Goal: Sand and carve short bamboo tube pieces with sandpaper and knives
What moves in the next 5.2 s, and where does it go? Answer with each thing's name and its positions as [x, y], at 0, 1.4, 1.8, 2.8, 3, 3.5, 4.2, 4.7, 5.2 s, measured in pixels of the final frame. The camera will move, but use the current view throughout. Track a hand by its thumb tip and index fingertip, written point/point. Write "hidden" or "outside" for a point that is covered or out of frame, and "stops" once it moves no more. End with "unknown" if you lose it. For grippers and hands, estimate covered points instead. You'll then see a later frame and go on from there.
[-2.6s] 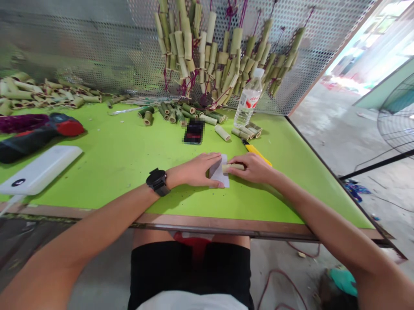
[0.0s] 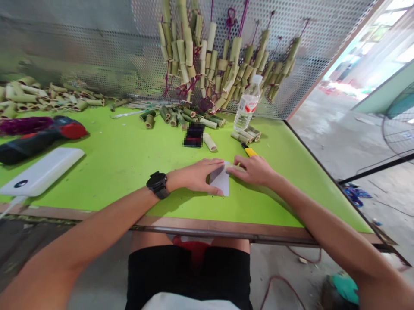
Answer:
short pale bamboo tube: [235, 167] [234, 169] [234, 171] [236, 169] [230, 178] [232, 174] stops

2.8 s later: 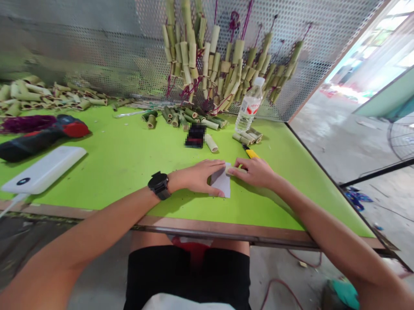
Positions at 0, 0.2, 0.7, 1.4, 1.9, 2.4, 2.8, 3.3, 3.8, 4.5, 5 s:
short pale bamboo tube: [237, 171] [231, 179] [233, 175] [232, 176] [233, 174] stops

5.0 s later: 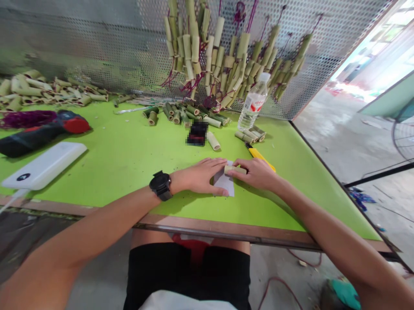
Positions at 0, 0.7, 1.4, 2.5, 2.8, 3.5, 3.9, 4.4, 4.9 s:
short pale bamboo tube: [235, 171] [237, 166] [237, 168] [234, 175] [233, 176] [236, 169] [236, 171] [231, 180] [237, 170]
right hand: [226, 171]/[231, 170] [229, 168]/[233, 165] [228, 170]/[232, 170] [226, 175]/[229, 173] [225, 175]/[229, 174] [228, 169]/[231, 168] [227, 168]/[230, 170] [224, 180]/[226, 177] [228, 170]/[231, 170]

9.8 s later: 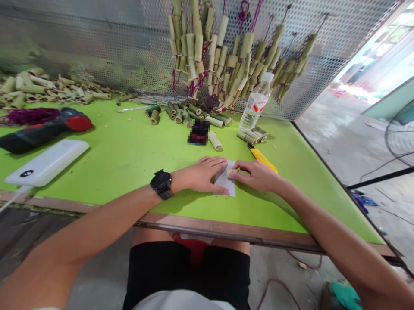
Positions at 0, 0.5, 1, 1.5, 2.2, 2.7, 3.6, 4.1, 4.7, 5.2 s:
right hand: [229, 173]/[231, 174] [229, 174]/[230, 174] [228, 173]/[230, 174] [228, 175]/[230, 175] [229, 169]/[233, 172] [225, 176]/[229, 177] [227, 177]/[230, 175] [229, 176]/[231, 174] [225, 169]/[229, 174] [230, 163]/[239, 176]

